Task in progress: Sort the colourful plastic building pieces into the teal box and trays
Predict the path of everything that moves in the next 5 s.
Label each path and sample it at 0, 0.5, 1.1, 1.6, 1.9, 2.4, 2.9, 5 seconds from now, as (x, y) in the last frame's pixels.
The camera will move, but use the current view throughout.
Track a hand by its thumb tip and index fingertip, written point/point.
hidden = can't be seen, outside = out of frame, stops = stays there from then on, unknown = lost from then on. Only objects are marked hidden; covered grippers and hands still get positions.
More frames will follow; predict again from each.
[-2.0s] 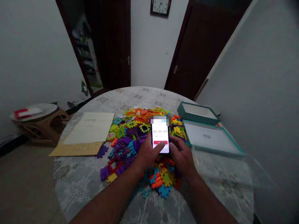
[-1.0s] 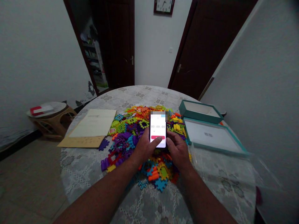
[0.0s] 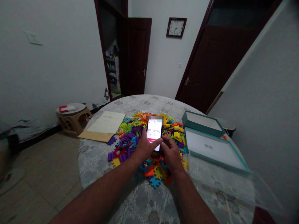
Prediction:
left hand: (161, 140)/(152, 129) (165, 137)/(151, 127) (165, 138)/(151, 126) (164, 137)/(149, 126) (166, 137)/(150, 127) (161, 137)/(147, 123) (154, 142)/(141, 125) unknown
right hand: (162, 143)/(161, 138) (162, 142)/(161, 139) (162, 142)/(164, 132) (162, 142)/(163, 133) (162, 143)/(163, 134) (159, 145)/(161, 135) (155, 150)/(153, 142) unknown

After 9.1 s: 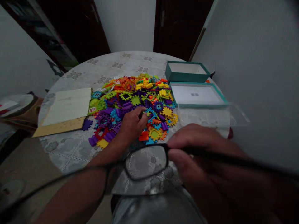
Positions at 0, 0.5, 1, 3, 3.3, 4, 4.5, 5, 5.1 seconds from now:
black-framed glasses: (119, 169) (145, 129) (89, 108) (78, 87) stops
white paper and brown envelope: (66, 111) (66, 111) (66, 111) (62, 98) (67, 90) (63, 87) stops
left hand: (146, 115)/(149, 112) (139, 111)/(143, 114) (83, 112)/(89, 118) (61, 115)/(67, 110) (67, 104)/(72, 100) (103, 117)/(104, 109) (143, 126)/(144, 120) (145, 125)/(145, 119) (148, 127)/(147, 120)
right hand: (165, 159)/(159, 154) (156, 121)/(158, 128) (144, 119)/(144, 120) (142, 135)/(139, 127) (142, 134)/(139, 126) (160, 116)/(155, 113) (159, 121)/(156, 116) (155, 122)/(154, 114) (157, 120)/(155, 113)

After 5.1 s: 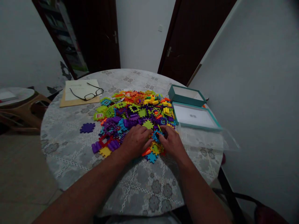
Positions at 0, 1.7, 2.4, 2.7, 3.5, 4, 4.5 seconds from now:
small bunch of blue building pieces: (156, 135) hidden (157, 134) (158, 133) (152, 129) (161, 127) (161, 129)
left hand: (152, 140)/(152, 133) (149, 133)/(150, 122) (149, 134)/(151, 133) (151, 137)/(153, 133) (120, 106)/(121, 105) (113, 108)/(109, 106) (123, 112)/(118, 107)

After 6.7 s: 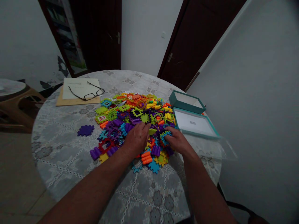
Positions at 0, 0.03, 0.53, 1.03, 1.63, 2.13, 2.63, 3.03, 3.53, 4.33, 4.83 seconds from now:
small bunch of blue building pieces: (165, 137) (165, 137) (170, 138) (183, 101) hidden hidden hidden hidden hidden hidden hidden
cluster of blue building pieces: hidden hidden hidden hidden hidden hidden (110, 135) (109, 135) (116, 132) (126, 126) (126, 125)
left hand: (148, 135)/(150, 127) (148, 135)/(150, 130) (150, 134)/(153, 127) (149, 134)/(153, 129) (149, 134)/(151, 132) (114, 150)/(103, 129) (119, 142)/(109, 130) (120, 134)/(113, 131) (127, 134)/(116, 128) (134, 133)/(127, 126) (132, 132)/(128, 127)
right hand: (167, 137)/(162, 133) (167, 137)/(162, 134) (170, 138)/(167, 134) (182, 103)/(182, 100) (184, 96)/(183, 96) (149, 161)/(146, 152) (132, 172)/(130, 155) (132, 172)/(130, 154) (131, 173)/(131, 154) (131, 171)/(131, 153) (134, 169)/(131, 153)

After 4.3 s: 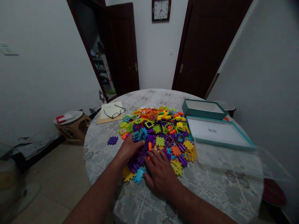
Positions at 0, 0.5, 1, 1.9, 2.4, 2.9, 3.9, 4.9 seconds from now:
cluster of blue building pieces: (139, 135) (139, 134) (136, 131) (173, 131) (170, 135) (168, 138) (172, 134) (173, 134)
red frame building piece: hidden hidden (138, 140) (153, 139) (156, 140) (156, 143) (156, 149) (155, 148)
left hand: (146, 141)/(141, 136) (144, 140)/(141, 136) (140, 130)/(138, 130) (156, 129)/(154, 129) (156, 130)/(156, 130) (158, 131)/(157, 129) (161, 134)/(165, 138) (160, 133)/(163, 136)
right hand: (144, 175)/(144, 159) (147, 174)/(144, 159) (147, 172)/(145, 159) (174, 130)/(172, 132) (170, 133)/(171, 131) (166, 137)/(165, 136) (172, 134)/(171, 130) (172, 132)/(174, 126)

